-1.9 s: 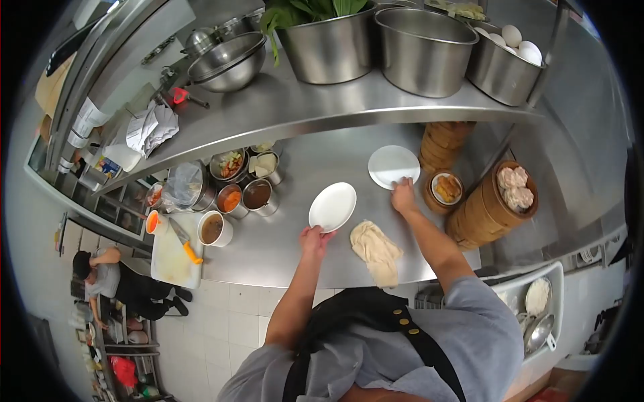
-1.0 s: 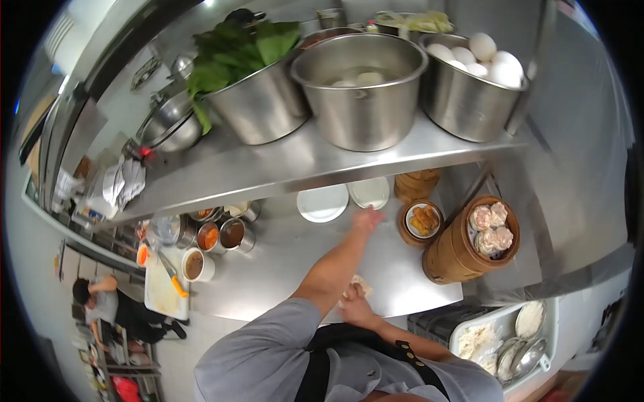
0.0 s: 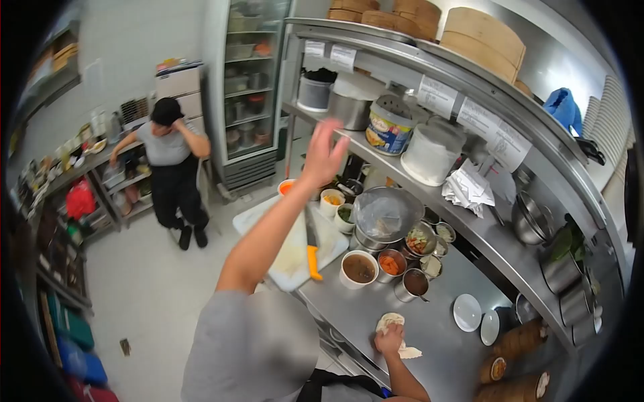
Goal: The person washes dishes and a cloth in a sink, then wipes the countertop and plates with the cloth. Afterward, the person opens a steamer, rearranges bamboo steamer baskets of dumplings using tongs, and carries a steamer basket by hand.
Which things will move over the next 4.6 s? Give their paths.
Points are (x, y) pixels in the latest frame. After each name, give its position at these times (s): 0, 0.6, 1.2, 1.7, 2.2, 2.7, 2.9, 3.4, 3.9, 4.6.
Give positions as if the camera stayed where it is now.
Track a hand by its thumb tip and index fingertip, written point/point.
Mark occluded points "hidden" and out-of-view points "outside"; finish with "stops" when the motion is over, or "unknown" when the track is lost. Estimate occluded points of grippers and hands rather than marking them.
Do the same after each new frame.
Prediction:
cream cloth: (393, 331) (394, 333) (393, 333) (393, 323) (465, 357) (352, 337) (412, 346) (348, 330) stops
white round plate: hidden hidden hidden hidden hidden (366, 344) (366, 344) (366, 344) (367, 341) (354, 353)
left hand: (347, 139)/(340, 127) (404, 95)/(400, 74) (375, 89)/(375, 61) (298, 379)/(297, 373) outside outside outside (344, 362)/(342, 361) (360, 348)/(354, 346) (343, 359)/(343, 354)
right hand: (381, 332)/(390, 325) (379, 335)/(389, 330) (379, 334)/(389, 330) (394, 325)/(398, 320) (441, 362)/(448, 359) (379, 337)/(380, 334) (406, 331)/(412, 329) (342, 372)/(342, 369) (380, 363)/(383, 360) (380, 357)/(380, 358)

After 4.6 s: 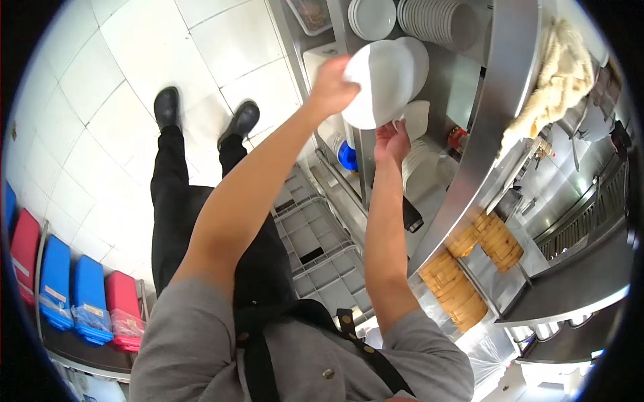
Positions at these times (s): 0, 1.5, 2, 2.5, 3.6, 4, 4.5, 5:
cream cloth: (555, 82) (555, 82) (555, 82) (573, 96) (362, 72) (365, 78) (365, 66) (381, 149)
white round plate: (376, 83) (368, 269) (519, 168) (517, 163) stops
white round plate: (404, 72) (381, 279) (457, 209) (471, 225) stops
left hand: (354, 86)/(357, 72) (314, 349)/(356, 290) (532, 177)/(543, 166) (542, 97)/(556, 82) (185, 217)/(175, 204) (179, 216)/(169, 202) (353, 28)/(346, 5) (262, 139)/(262, 128)
right hand: (403, 117)/(395, 114) (401, 295)/(408, 282) (452, 240)/(452, 235) (454, 259)/(462, 254) (354, 77)/(365, 83) (372, 74)/(383, 59) (344, 88)/(365, 64) (372, 140)/(381, 149)

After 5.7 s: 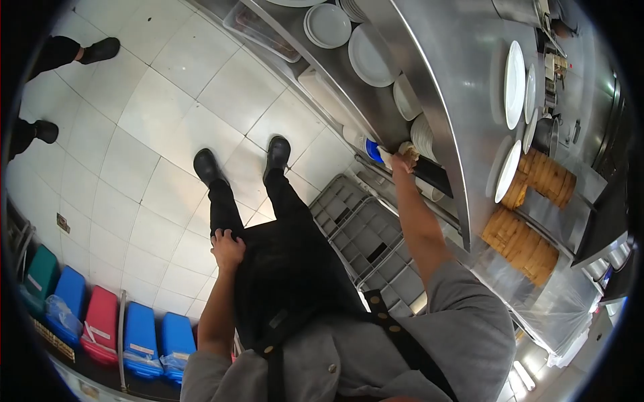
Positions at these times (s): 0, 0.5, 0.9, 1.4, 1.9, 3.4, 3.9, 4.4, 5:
cream cloth: (404, 154) (387, 118) (356, 86) (233, 189) (405, 168) (479, 48) stops
dark bamboo basket of pink dumplings: (543, 264) (543, 264) (543, 264) (543, 264) (543, 264) (541, 263) (537, 257) (592, 164) hidden
left hand: (238, 239)/(229, 232) (235, 240)/(227, 235) (226, 239)/(220, 236) (216, 219)/(227, 207) (472, 356)/(484, 329) unknown
right hand: (394, 149)/(407, 147) (373, 129)/(381, 125) (333, 91)/(352, 90) (230, 211)/(235, 193) (484, 229)/(496, 190) (541, 295)/(534, 295) (541, 281)/(537, 280) (624, 246)/(621, 235) unknown

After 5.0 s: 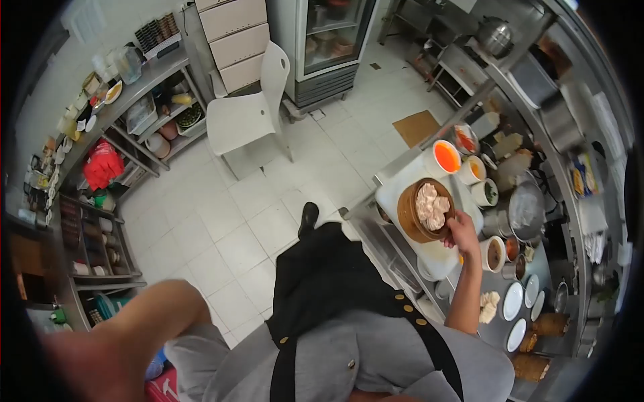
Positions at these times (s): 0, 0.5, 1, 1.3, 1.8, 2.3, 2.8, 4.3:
dark bamboo basket of pink dumplings: (427, 209) (386, 113) (426, 82) (440, 71) (455, 59) (472, 50) (486, 42) (499, 39)
right hand: (450, 221)/(446, 216) (407, 109)/(404, 108) unknown

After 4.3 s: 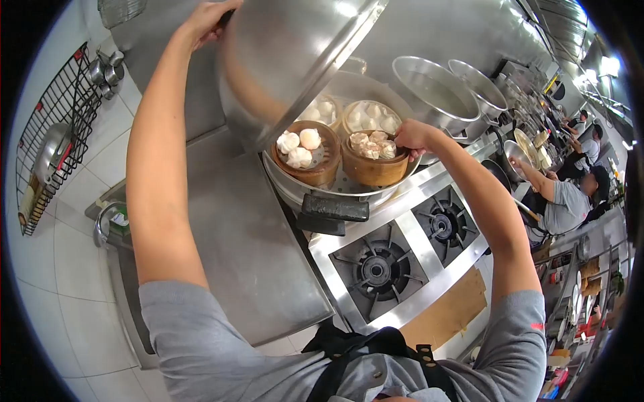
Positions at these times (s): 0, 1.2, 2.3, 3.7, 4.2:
dark bamboo basket of pink dumplings: (375, 154) (427, 240) (282, 284) stops
domed steel steamer lid: (294, 60) (332, 74) (346, 126) (346, 126) (312, 49)
red-handled metal tongs: (62, 159) (62, 159) hidden (491, 211) (492, 120)
left hand: outside/(241, 10) (278, 2)/(277, 15) (20, 184)/(23, 190) (440, 67)/(430, 57) outside/(276, 4)
right hand: (401, 144)/(402, 149) (459, 229)/(449, 212) (255, 308)/(249, 288) (477, 220)/(484, 219) (489, 95)/(488, 100)

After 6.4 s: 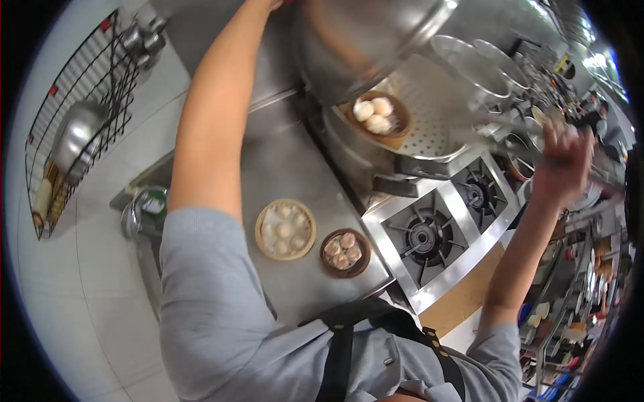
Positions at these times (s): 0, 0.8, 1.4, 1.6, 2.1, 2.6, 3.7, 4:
domed steel steamer lid: hidden (347, 10) (323, 18) (330, 21) (378, 33) (334, 22) (317, 32) (362, 29)
red-handled metal tongs: hidden (442, 47) (460, 65) (501, 71) (471, 80) (444, 49) (496, 117) (487, 122)
light bamboo basket of soup dumplings: (389, 77) (389, 77) (416, 94) stops
brown bamboo basket of white dumplings: (379, 117) (379, 117) (379, 117) (379, 117) (379, 117) (401, 121) (406, 128) (406, 128)

